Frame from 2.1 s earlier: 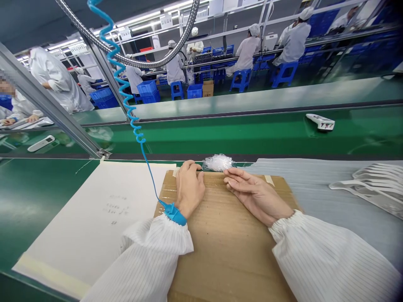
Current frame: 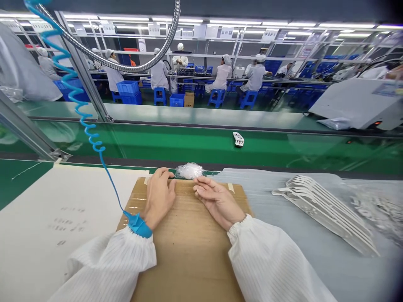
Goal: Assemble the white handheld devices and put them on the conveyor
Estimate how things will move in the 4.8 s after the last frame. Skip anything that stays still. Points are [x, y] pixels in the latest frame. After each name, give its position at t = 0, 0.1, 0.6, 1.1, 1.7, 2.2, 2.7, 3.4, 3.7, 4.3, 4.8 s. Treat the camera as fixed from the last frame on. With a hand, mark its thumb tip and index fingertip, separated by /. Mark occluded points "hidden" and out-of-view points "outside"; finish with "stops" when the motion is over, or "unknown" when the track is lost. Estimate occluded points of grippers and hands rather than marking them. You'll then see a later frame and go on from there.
white handheld device body with display: [238, 139] [238, 139] [238, 139] [238, 139] [209, 139] [190, 132] [196, 192] [163, 171] [167, 168] [164, 166] [168, 169]
left hand: [172, 179]/[175, 177] [172, 179]/[175, 177] [167, 179]/[174, 176] [169, 177]/[173, 171] [169, 180]/[172, 176] [166, 173]/[165, 161] [199, 194]/[205, 197] [170, 174]/[176, 171] [175, 178]/[178, 169] [170, 177]/[174, 169] [172, 180]/[178, 172]
right hand: [197, 190]/[199, 180] [197, 190]/[199, 180] [198, 189]/[199, 179] [197, 189]/[199, 179] [209, 141]/[214, 136] [194, 139]/[198, 135] [209, 175]/[205, 175] [186, 166]/[191, 168] [176, 164]/[184, 166] [172, 163]/[181, 165] [175, 167]/[184, 174]

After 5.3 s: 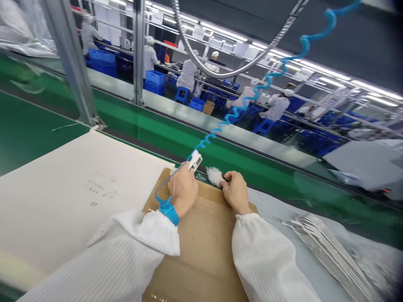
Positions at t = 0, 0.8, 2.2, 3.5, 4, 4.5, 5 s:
white handheld device body with display: [194, 162] [232, 169] [276, 188] [276, 195] [273, 191] [285, 182] [199, 136]
white plastic front cover: hidden [313, 231] [270, 190] [251, 192] [272, 191] [284, 181] [198, 136]
left hand: [189, 171]/[190, 166] [197, 170]/[194, 164] [222, 187]/[222, 177] [239, 200]/[235, 185] [220, 183]/[215, 200] [218, 173]/[211, 175] [179, 135]/[175, 134]
right hand: [221, 177]/[221, 177] [315, 238]/[312, 242] [239, 186]/[232, 177] [239, 184]/[230, 186] [252, 180]/[241, 181] [241, 182]/[231, 178] [230, 185]/[227, 179]

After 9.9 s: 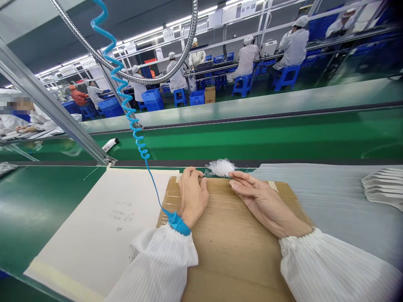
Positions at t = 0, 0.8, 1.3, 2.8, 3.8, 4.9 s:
right hand: [231, 181]/[234, 174] [230, 182]/[233, 174] [231, 183]/[233, 174] [231, 180]/[233, 174] [233, 176]/[235, 175] [235, 173]/[235, 175]

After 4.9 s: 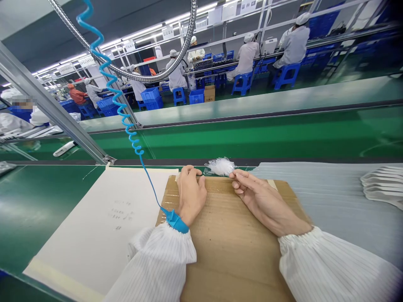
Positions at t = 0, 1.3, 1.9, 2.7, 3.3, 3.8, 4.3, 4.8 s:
right hand: [234, 172]/[234, 173] [230, 181]/[235, 172] [230, 178]/[234, 172] [230, 182]/[235, 172] stops

